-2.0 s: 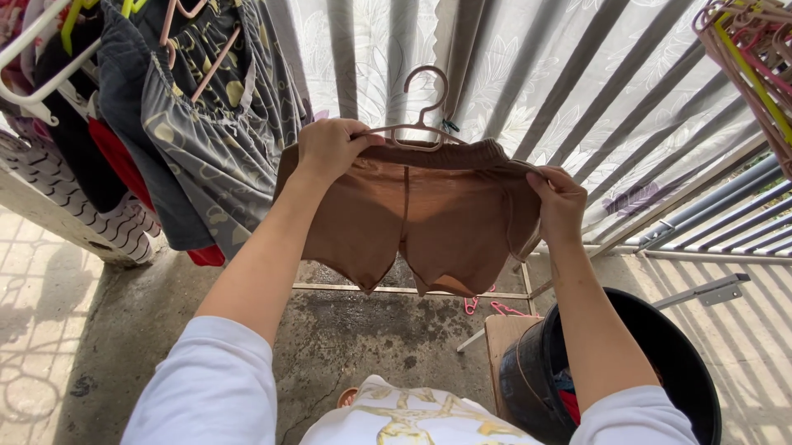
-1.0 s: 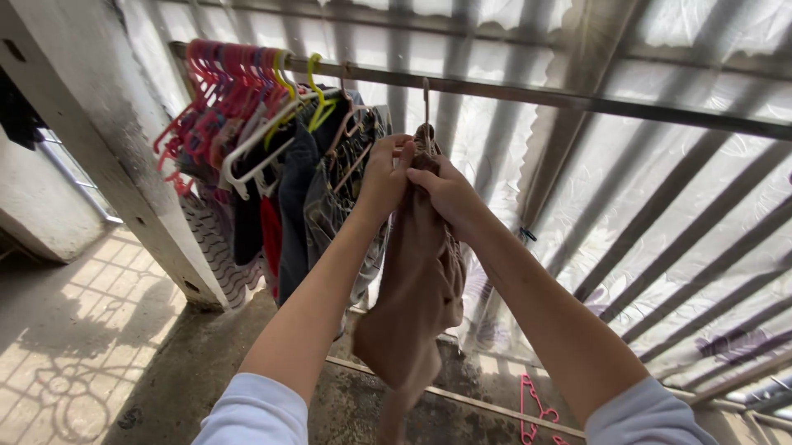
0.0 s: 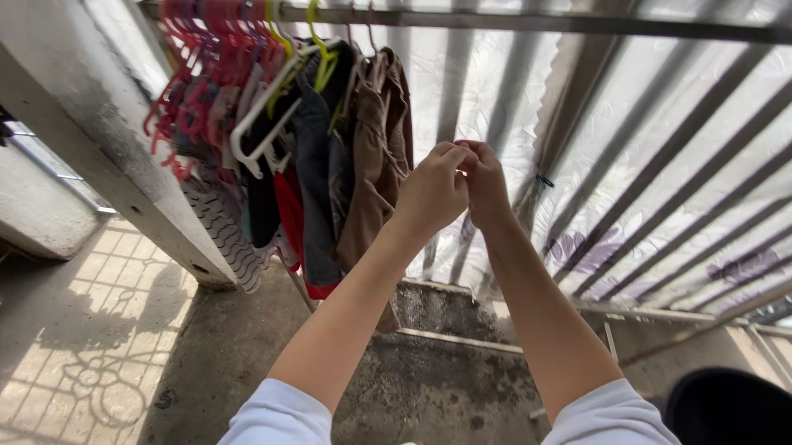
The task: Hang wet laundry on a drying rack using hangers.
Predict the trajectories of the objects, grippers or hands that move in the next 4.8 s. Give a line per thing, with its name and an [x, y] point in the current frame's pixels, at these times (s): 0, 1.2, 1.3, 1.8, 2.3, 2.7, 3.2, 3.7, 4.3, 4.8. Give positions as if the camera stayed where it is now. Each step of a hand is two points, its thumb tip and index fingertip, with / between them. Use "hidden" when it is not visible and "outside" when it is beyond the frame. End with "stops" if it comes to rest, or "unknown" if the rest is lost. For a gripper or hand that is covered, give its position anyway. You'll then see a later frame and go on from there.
dark gray shorts: hidden [634, 418] [628, 417] [629, 417] outside outside outside outside outside outside
left hand: [458, 173]/[470, 156] [619, 423]/[622, 387] [612, 424]/[608, 383] [618, 444]/[612, 416] outside outside [740, 441]/[749, 423] outside [699, 372]/[717, 390] [758, 363]/outside
right hand: [465, 151]/[458, 143] outside outside outside outside outside/[762, 443] outside outside outside outside/[727, 440]

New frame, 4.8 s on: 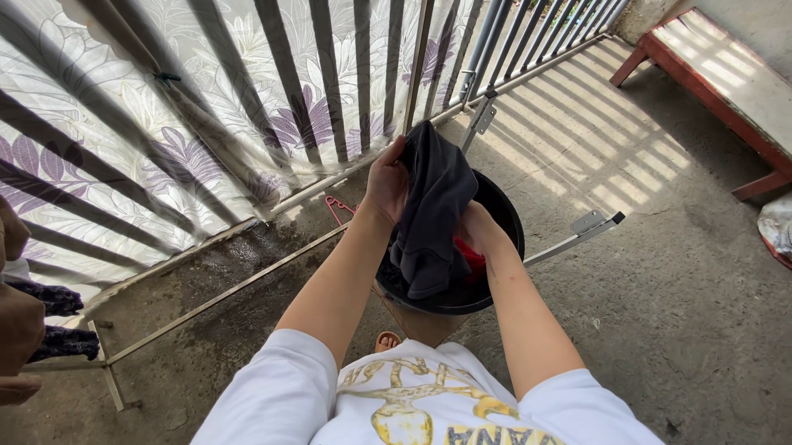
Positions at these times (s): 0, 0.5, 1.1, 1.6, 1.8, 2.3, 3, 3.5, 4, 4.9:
dark gray shorts: [433, 204] [446, 218] [465, 231] [470, 216] [459, 182] [358, 164] [236, 170] [175, 211] [109, 202] [115, 171]
left hand: [399, 137]/[431, 138] [409, 140]/[413, 164] [441, 136]/[480, 160] [431, 186]/[426, 184] [402, 125]/[392, 109] [335, 112]/[313, 96] [195, 207]/[142, 182] [112, 227]/[115, 179] [14, 195]/[100, 186] [110, 155]/[80, 141]
right hand: [449, 196]/[437, 202] [512, 152]/[518, 176] [464, 168]/[468, 149] [546, 126]/[575, 126] [539, 150]/[563, 122] [348, 148]/[367, 59] [288, 132]/[280, 124] [227, 165]/[184, 166] [152, 96]/[124, 155] [133, 133]/[120, 142]

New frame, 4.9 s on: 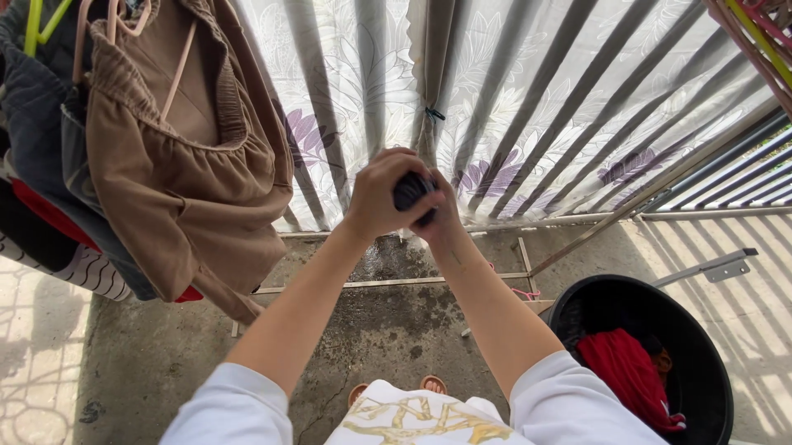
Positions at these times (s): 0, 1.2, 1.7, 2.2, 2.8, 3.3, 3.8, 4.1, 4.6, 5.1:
dark gray shorts: [415, 195] [426, 198] [415, 214] [410, 207] [448, 218] [533, 230] [599, 227] [594, 215] [551, 215] [449, 236]
dusty pink plastic hanger: hidden hidden hidden hidden hidden hidden outside outside [680, 89] [591, 135]
left hand: [441, 193]/[423, 173] [465, 183]/[448, 181] [439, 188]/[429, 201] [432, 171]/[424, 184] [434, 163]/[425, 186] [555, 204]/[562, 159] [640, 179]/[628, 145] [637, 165]/[620, 139] [591, 119]/[583, 124] [481, 172]/[468, 170]
right hand: [431, 166]/[416, 167] [399, 249]/[399, 235] [373, 237]/[376, 230] [365, 223]/[365, 214] [478, 153]/[485, 157] [604, 150]/[572, 162] outside outside [676, 157]/[659, 164] [564, 186]/[554, 189]

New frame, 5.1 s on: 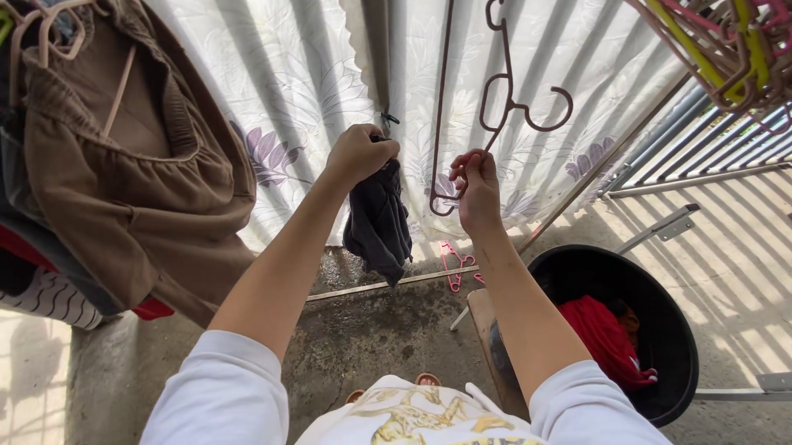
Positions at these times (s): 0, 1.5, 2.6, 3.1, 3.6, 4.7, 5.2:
dark gray shorts: [377, 216] [351, 228] [398, 239] [394, 233] [395, 213] [232, 174] [251, 182]
dusty pink plastic hanger: [489, 103] [393, 128] [402, 181] [390, 166] [394, 163] [160, 31] [192, 82]
left hand: [394, 151]/[385, 152] [266, 219]/[262, 198] [388, 183]/[397, 174] [375, 161]/[382, 162] [320, 174]/[317, 162] [251, 143]/[264, 133] [358, 257]/[365, 258]
right hand: [476, 154]/[467, 158] [416, 166]/[415, 172] [451, 179]/[464, 180] [460, 181]/[464, 164] [462, 181]/[467, 173] [178, 111]/[196, 88] [352, 194]/[356, 179]

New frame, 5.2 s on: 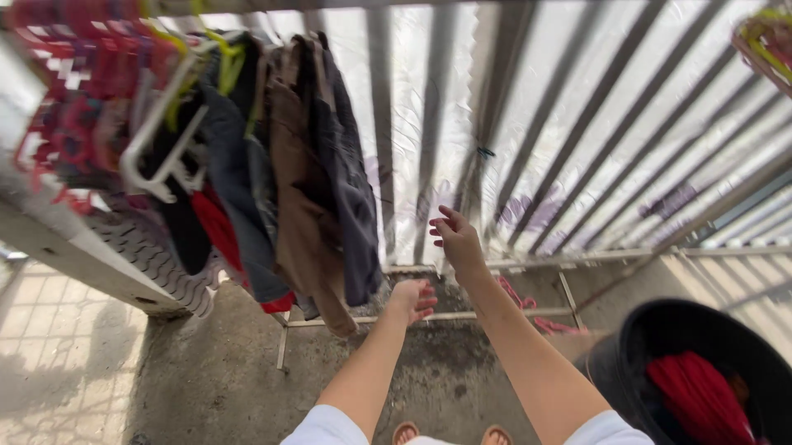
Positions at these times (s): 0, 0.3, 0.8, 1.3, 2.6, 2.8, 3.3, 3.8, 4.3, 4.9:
red shorts with white trim: [699, 396] [699, 396] [732, 395] outside outside outside outside [677, 275] [773, 278] [718, 257]
left hand: [425, 280]/[431, 282] [510, 290]/[509, 293] [627, 351]/[623, 351] [635, 377]/[645, 328] [704, 245]/[699, 244] [625, 221]/[611, 221] [555, 286]/[532, 209] [531, 256]/[519, 220] [532, 256]/[545, 220] [509, 235]/[499, 216]
right hand: [439, 219]/[440, 205] [528, 295]/[526, 282] [654, 407]/[698, 388] [711, 350]/[696, 343] [691, 284]/[697, 262] [687, 248]/[687, 240] [610, 198]/[611, 186] [643, 237]/[638, 242] [565, 233]/[540, 227] [566, 233]/[549, 205]

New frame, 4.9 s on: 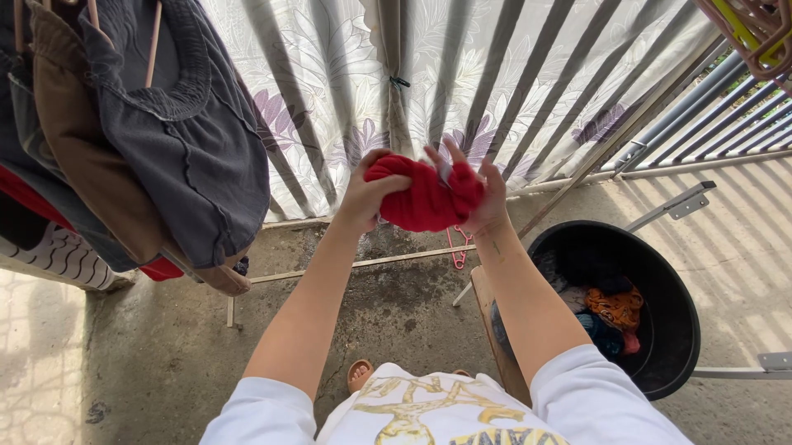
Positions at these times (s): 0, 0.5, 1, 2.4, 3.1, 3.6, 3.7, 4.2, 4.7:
red shorts with white trim: [424, 194] [449, 224] [383, 182] [403, 211] [411, 179] [477, 227] [473, 228] [467, 286] [523, 277]
left hand: [406, 178]/[401, 157] [464, 245]/[474, 214] [384, 140]/[400, 145] [437, 186]/[428, 188] [386, 137]/[393, 148] [448, 212]/[444, 168] [455, 217]/[447, 168] [454, 220]/[463, 196] [463, 248]/[482, 261]
right hand: [465, 170]/[451, 140] [469, 187]/[456, 175] [374, 167]/[385, 173] [356, 229]/[355, 224] [441, 151]/[448, 162] [472, 154]/[474, 163] [505, 153]/[495, 160] [492, 176]/[507, 192] [652, 185]/[675, 167]

